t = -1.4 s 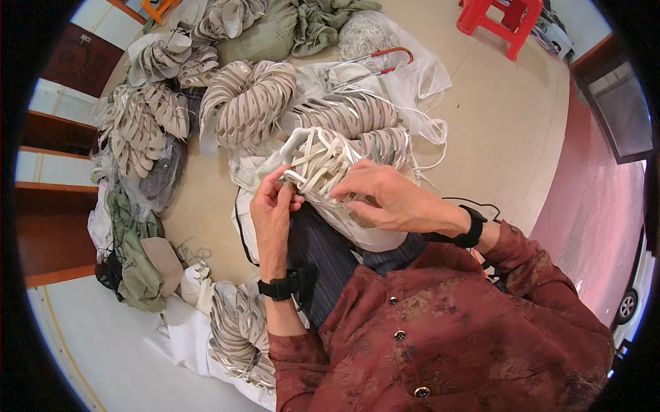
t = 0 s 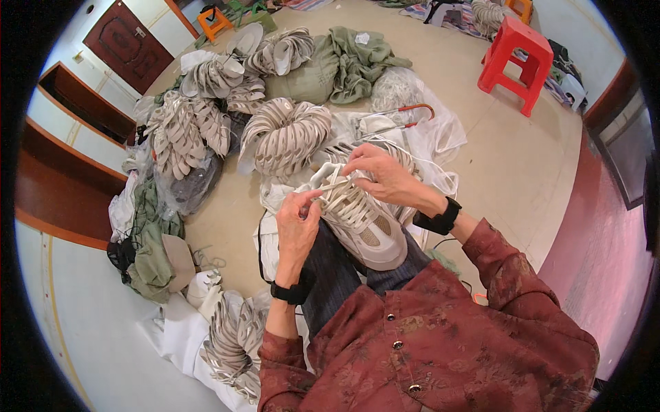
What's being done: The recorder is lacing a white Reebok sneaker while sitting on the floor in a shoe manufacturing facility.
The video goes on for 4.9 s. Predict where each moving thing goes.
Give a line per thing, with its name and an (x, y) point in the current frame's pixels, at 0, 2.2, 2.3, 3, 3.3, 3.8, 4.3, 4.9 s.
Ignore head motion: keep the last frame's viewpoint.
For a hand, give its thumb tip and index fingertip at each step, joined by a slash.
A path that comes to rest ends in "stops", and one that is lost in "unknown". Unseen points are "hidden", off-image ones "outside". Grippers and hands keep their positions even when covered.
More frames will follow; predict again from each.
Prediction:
left hand: (314, 205)/(317, 194) (308, 186)/(305, 186) (309, 189)/(309, 185) (330, 200)/(327, 199) (324, 195)/(322, 201) (321, 196)/(323, 202) (312, 211)/(319, 197) (321, 210)/(326, 201)
right hand: (357, 180)/(348, 174) (347, 181)/(350, 181) (347, 179)/(347, 180) (365, 179)/(362, 180) (367, 181)/(364, 182) (367, 181)/(365, 182) (340, 166)/(329, 164) (337, 171)/(335, 172)

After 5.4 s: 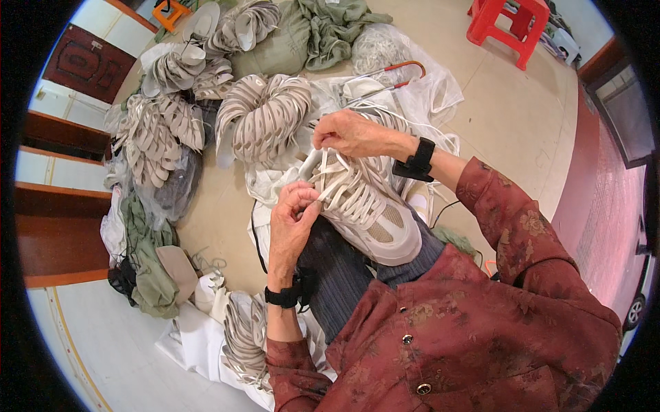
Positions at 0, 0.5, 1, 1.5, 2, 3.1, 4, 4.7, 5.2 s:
stack of white and beige sneaker uppers: (365, 208) (364, 210) (369, 208) (368, 207) (363, 206) (362, 205) (348, 209) (418, 257) (424, 157)
white shoelace: (345, 188) (348, 191) (352, 191) (350, 193) (342, 190) (333, 187) (308, 203) (341, 247) hidden
left hand: (317, 206)/(318, 196) (341, 206)/(328, 185) (336, 201)/(329, 191) (324, 208)/(325, 173) (304, 182)/(305, 175) (306, 177)/(307, 161) (287, 189)/(289, 176) (333, 233)/(338, 202) (298, 372)/(306, 346)
right hand: (324, 145)/(321, 145) (360, 158)/(351, 156) (385, 169)/(376, 171) (382, 183)/(373, 186) (394, 193)/(386, 188) (405, 218)/(393, 194) (410, 216)/(401, 196) (432, 295)/(425, 277) (449, 142)/(447, 139)

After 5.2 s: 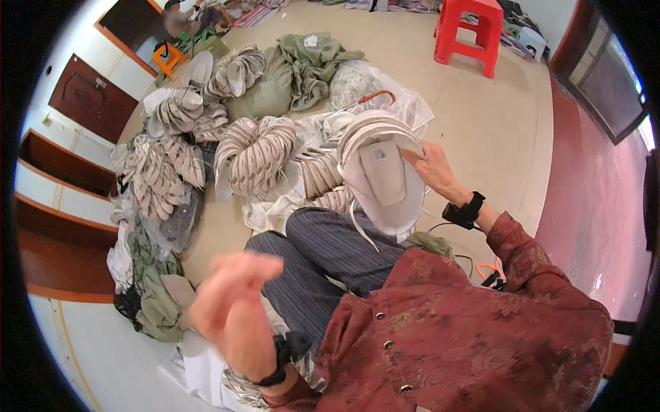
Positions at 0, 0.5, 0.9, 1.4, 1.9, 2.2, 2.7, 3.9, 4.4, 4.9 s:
stack of white and beige sneaker uppers: (382, 170) (398, 211) (394, 207) (392, 207) (390, 208) (383, 207) (387, 208) stops
left hand: (238, 301)/(242, 274) outside/(118, 391) (145, 390)/(117, 371) (145, 390)/(123, 379) (152, 400)/(134, 396) (184, 352)/(174, 340) (335, 199)/(336, 193) (336, 189)/(338, 186) (330, 189)/(335, 186) (330, 189)/(334, 186)
right hand: (401, 152)/(401, 151) (418, 204)/(417, 195) (414, 204)/(412, 195) (412, 204)/(411, 195) (411, 206)/(410, 196) (404, 206)/(402, 195) (404, 206)/(407, 199) stops

